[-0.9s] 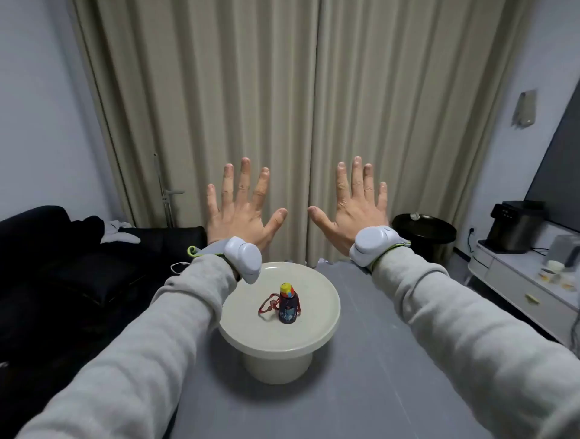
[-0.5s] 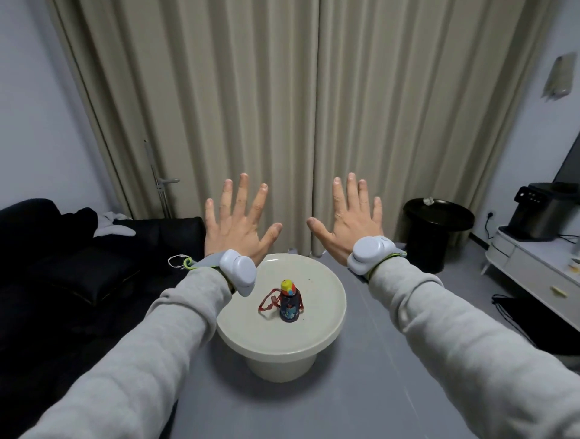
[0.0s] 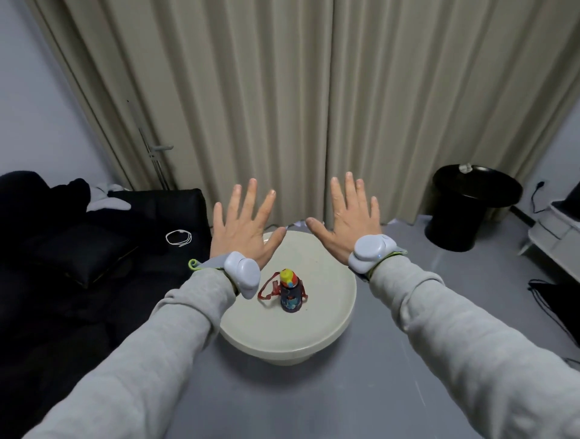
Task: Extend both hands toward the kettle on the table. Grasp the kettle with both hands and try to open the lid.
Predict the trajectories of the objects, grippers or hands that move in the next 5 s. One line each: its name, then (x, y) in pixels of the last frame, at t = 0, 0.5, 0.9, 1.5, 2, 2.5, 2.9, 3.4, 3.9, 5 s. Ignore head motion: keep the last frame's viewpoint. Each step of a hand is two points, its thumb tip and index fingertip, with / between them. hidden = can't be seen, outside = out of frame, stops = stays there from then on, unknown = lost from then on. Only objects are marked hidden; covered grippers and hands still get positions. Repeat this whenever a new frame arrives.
left hand: (282, 227)/(271, 187) (268, 223)/(262, 200) (272, 232)/(267, 214) (293, 281)/(285, 260) (295, 287)/(289, 268) (296, 288)/(295, 269) (288, 288)/(295, 270) (278, 278)/(282, 272) (297, 272)/(289, 270) (298, 277)/(294, 267)
right hand: (308, 217)/(335, 174) (281, 220)/(299, 192) (280, 237)/(299, 210) (290, 287)/(302, 259) (287, 298)/(289, 274) (287, 295)/(290, 277) stops

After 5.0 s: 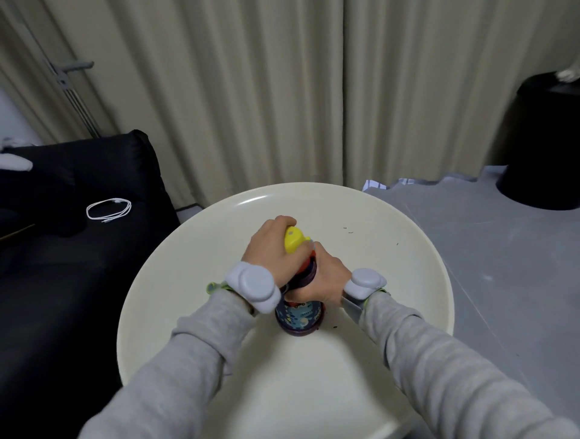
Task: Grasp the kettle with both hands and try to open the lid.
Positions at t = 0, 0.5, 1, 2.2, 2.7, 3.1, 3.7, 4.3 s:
left hand: (311, 243)/(298, 220) (309, 237)/(311, 235) (312, 239)/(292, 220) (311, 248)/(293, 226) (305, 259)/(304, 227) (311, 260)/(291, 223) (301, 267)/(301, 227) (287, 233)/(284, 210)
right hand: (281, 296)/(293, 256) (284, 296)/(293, 251) (291, 268)/(305, 263) (277, 273)/(292, 251) (273, 284)/(294, 248) (278, 281)/(294, 252) (275, 286)/(293, 250) (276, 296)/(288, 248)

